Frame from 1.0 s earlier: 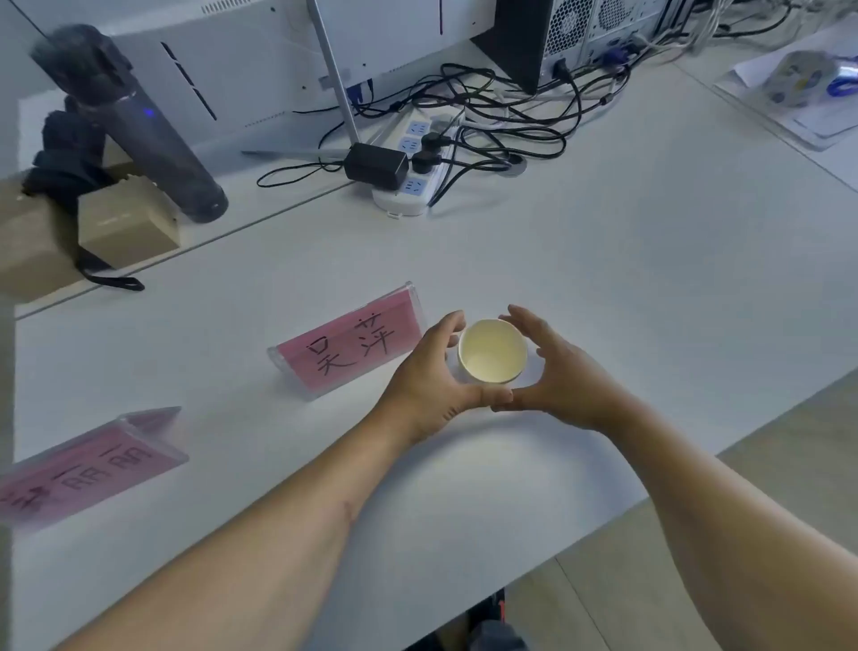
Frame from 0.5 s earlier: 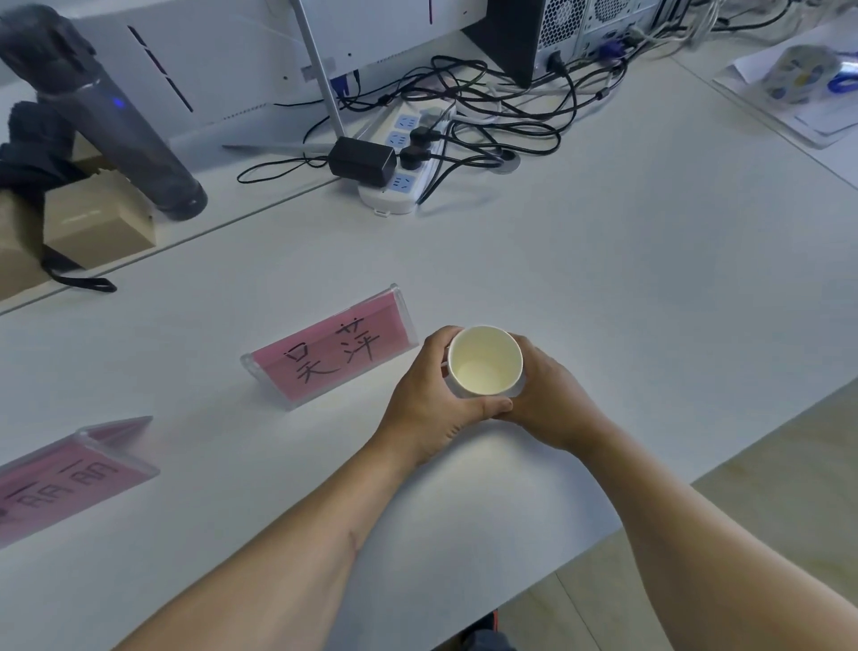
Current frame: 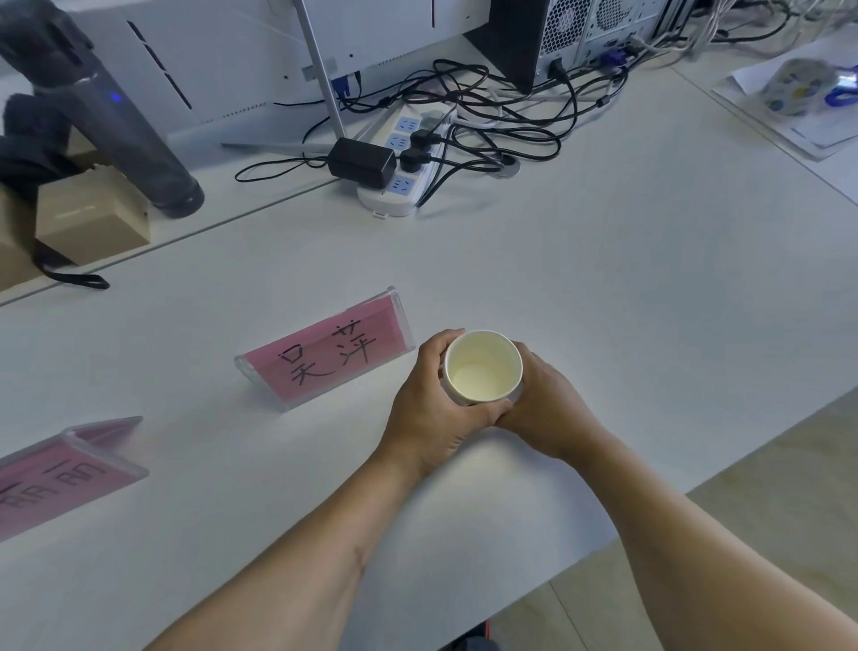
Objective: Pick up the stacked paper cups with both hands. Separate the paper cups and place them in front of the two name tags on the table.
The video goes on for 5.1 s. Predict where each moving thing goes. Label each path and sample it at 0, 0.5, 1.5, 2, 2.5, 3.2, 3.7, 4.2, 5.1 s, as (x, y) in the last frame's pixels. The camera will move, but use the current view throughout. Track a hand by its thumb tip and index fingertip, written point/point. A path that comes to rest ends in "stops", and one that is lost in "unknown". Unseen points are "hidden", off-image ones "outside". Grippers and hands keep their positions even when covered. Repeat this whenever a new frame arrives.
white paper cup: (483, 366) (483, 354) (112, 264) outside outside outside (0, 367) stops
white paper cup: (481, 383) (455, 358) (377, 284) (238, 258) (156, 226) (165, 223) (168, 218) (184, 194) (286, 256)
left hand: (514, 407)/(467, 333) (522, 393)/(471, 322) (168, 306)/(12, 202) outside outside (0, 374)/outside (12, 383)/outside outside (142, 364)/(51, 295)
right hand: (472, 410)/(480, 345) (464, 406)/(473, 365) (363, 347)/(378, 247) (225, 324)/(245, 221) (148, 290)/(163, 205) (159, 276)/(165, 205) (161, 270)/(169, 197) (175, 248)/(184, 165) (287, 290)/(279, 235)

